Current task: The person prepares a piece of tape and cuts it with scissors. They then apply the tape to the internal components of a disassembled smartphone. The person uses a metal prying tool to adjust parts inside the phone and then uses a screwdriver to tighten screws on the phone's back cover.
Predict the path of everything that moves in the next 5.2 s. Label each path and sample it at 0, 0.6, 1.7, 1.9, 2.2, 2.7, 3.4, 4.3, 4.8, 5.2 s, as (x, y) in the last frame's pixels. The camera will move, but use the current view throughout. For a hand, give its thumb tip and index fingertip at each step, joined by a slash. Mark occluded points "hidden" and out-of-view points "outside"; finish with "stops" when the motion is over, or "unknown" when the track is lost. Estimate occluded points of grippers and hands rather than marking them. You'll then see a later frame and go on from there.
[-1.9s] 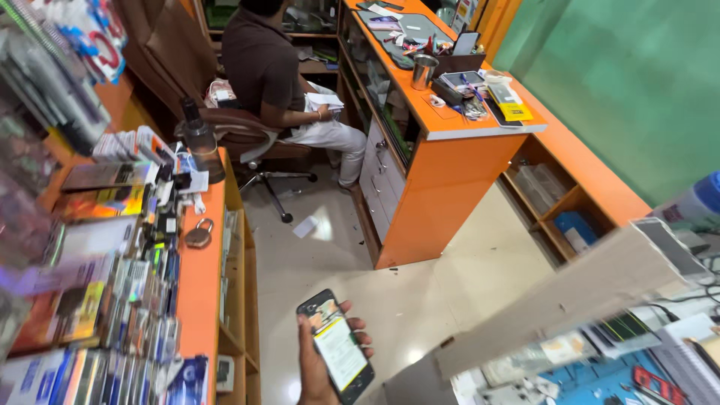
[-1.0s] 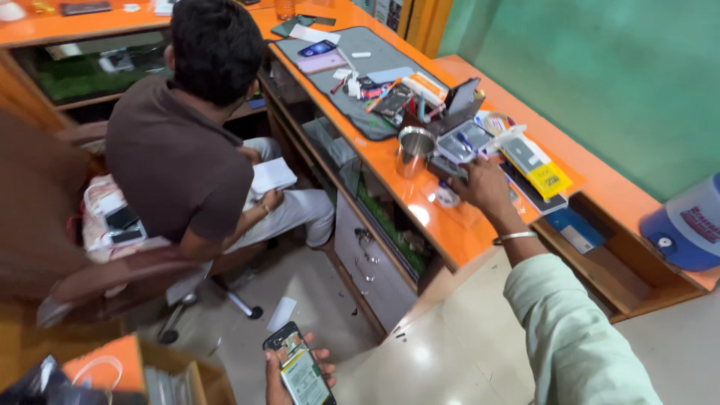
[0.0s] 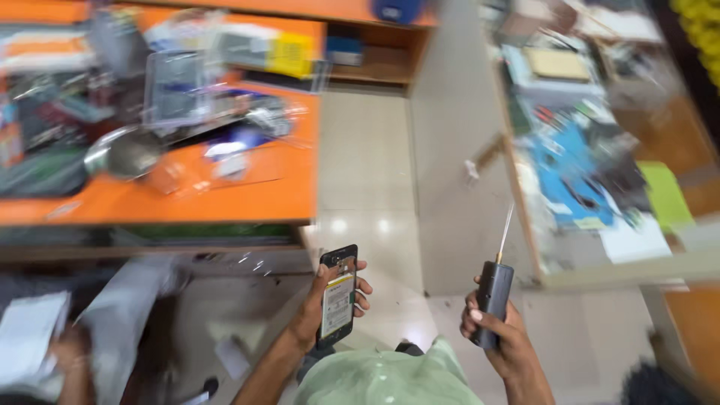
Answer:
opened smartphone with exposed battery: (338, 296) outside outside outside outside outside outside outside outside outside
black rotary tool with thin metal rod: (492, 304) outside outside outside outside outside outside outside outside outside
left hand: (320, 266)/(364, 267) outside outside outside outside outside outside outside outside outside
right hand: (484, 308)/(475, 286) outside outside outside outside outside outside outside outside outside

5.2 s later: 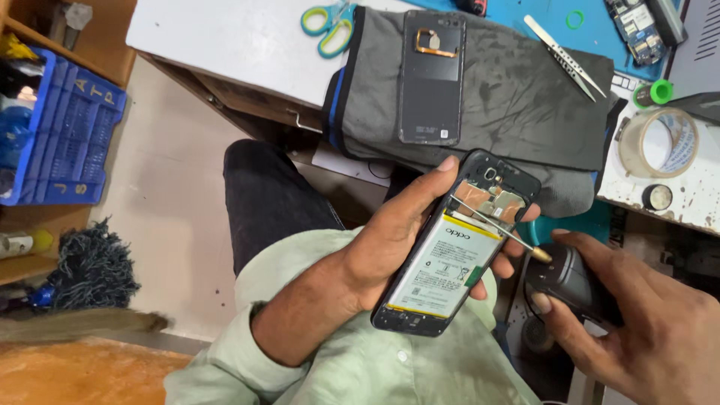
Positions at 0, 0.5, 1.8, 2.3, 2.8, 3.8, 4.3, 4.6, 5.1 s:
opened smartphone with exposed battery: (456, 243) (439, 251) (417, 252) (396, 242) (381, 229) (541, 121) (553, 107) stops
black rotary tool with thin metal rod: (571, 287) (565, 288) (516, 329) (502, 342) (506, 347) (540, 312) (520, 314) (526, 307) (476, 284)
black phone back cover: (432, 79) (432, 79) (432, 79) (432, 79) (432, 79) (432, 79) (432, 79) (432, 79) (407, 64)
left hand: (442, 158)/(520, 219) (435, 169)/(512, 229) (407, 170)/(477, 209) (381, 163)/(455, 194) (317, 150)/(425, 164) (508, 57)/(534, 65) (593, 74)/(553, 2) (424, 113)/(395, 89) (393, 116)/(349, 59)
right hand: (543, 300)/(565, 234) (535, 305)/(557, 239) (496, 350)/(503, 289) (486, 362)/(487, 299) (488, 361)/(492, 304) (535, 307)/(537, 272) (518, 307)/(520, 274) (523, 296)/(524, 262) (440, 272)/(467, 250)

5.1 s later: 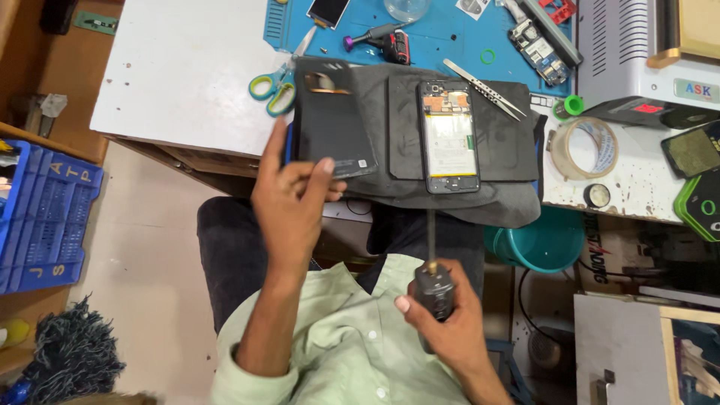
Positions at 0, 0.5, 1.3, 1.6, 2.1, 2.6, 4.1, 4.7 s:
black rotary tool with thin metal rod: (433, 301) (447, 219) (539, 103) (520, 189) (535, 187) (492, 295) (456, 276) (456, 265)
black phone back cover: (335, 119) (292, 177) (293, 210) (411, 222) (513, 252) (386, 112) (382, 221) (369, 312)
left hand: (328, 165)/(282, 122) (327, 228)/(317, 213) (314, 248)/(320, 236) (383, 160)/(403, 206) (536, 190)/(534, 175) (337, 67)/(337, 69) (393, 266)/(406, 259) (347, 245)/(403, 240)
right hand: (399, 297)/(420, 271) (423, 198)/(425, 188) (531, 86)/(515, 54) (571, 127)/(509, 122) (568, 152)/(512, 140) (533, 248)/(490, 234) (429, 260)/(453, 219) (426, 266)/(433, 208)

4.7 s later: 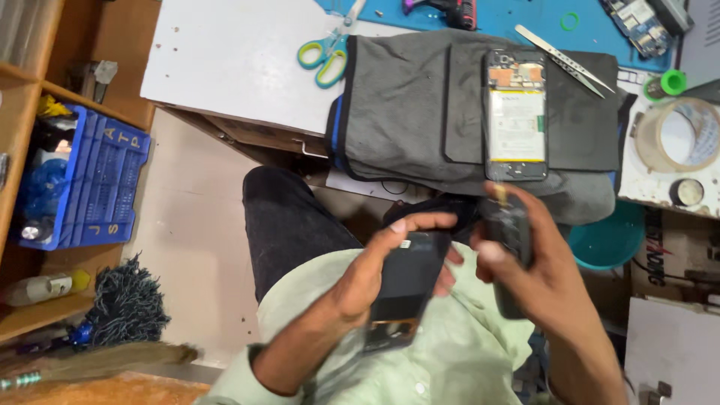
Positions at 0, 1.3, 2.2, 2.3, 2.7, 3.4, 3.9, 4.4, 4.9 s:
black rotary tool with thin metal rod: (509, 253) (440, 295) (437, 299) (435, 298) (442, 294) (444, 293) (458, 290) stops
black phone back cover: (405, 290) (377, 259) (380, 260) (381, 259) (383, 257) (388, 261) (394, 261) stops
left hand: (393, 219)/(451, 220) (299, 204)/(395, 185) (305, 204)/(401, 184) (309, 203)/(402, 183) (313, 202)/(403, 183) (319, 199)/(412, 186) (320, 196)/(414, 183) stops
right hand: (475, 250)/(488, 190) (427, 298)/(440, 271) (421, 301)/(438, 270) (421, 302)/(439, 269) (427, 294)/(443, 268) (430, 293)/(447, 265) (435, 289)/(461, 255) stops

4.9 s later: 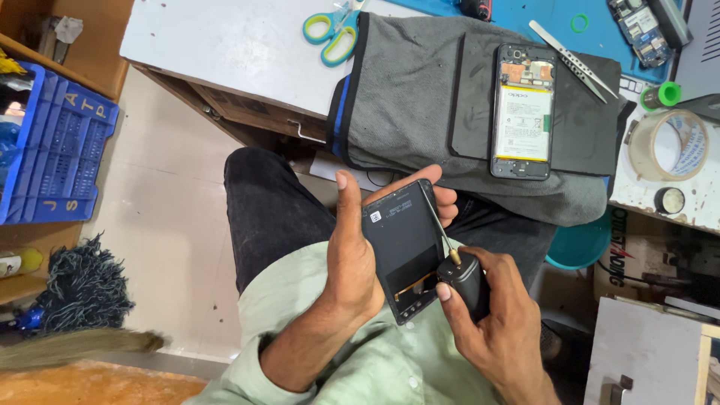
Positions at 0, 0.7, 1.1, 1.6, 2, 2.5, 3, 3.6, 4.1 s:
black rotary tool with thin metal rod: (466, 287) (454, 289) (460, 290) (456, 296) (452, 294) (450, 295) (452, 292) stops
right hand: (443, 283)/(466, 252) (433, 288)/(454, 252) (439, 289)/(462, 256) (433, 295)/(455, 260) (430, 295)/(450, 259) (427, 294)/(446, 259) (427, 294)/(448, 255) (427, 300)/(449, 257) (430, 299)/(451, 258)

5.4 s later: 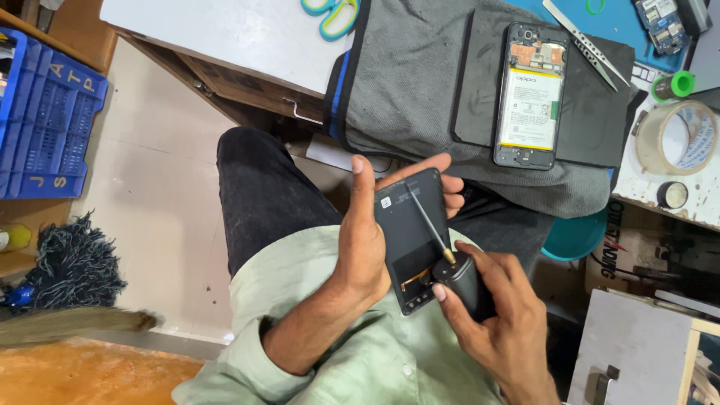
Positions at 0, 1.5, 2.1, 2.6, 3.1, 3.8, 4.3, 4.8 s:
black rotary tool with thin metal rod: (464, 286) (449, 292) (442, 292) (439, 296) (434, 300) (430, 299) stops
black phone back cover: (414, 240) (418, 219) (414, 217) (414, 217) (410, 214) (409, 213) (406, 217) (419, 226)
left hand: (352, 159)/(442, 160) (371, 177)/(425, 136) (371, 174)/(428, 137) (348, 165)/(428, 137) (322, 162)/(425, 131) (324, 163)/(430, 141) (326, 171)/(435, 149) (358, 191)/(471, 179)
right hand: (437, 287)/(462, 245) (421, 296)/(445, 250) (415, 294)/(438, 251) (412, 302)/(435, 254) (406, 307)/(429, 258) (405, 306)/(426, 261) (402, 300)/(425, 255) (402, 299)/(425, 251)

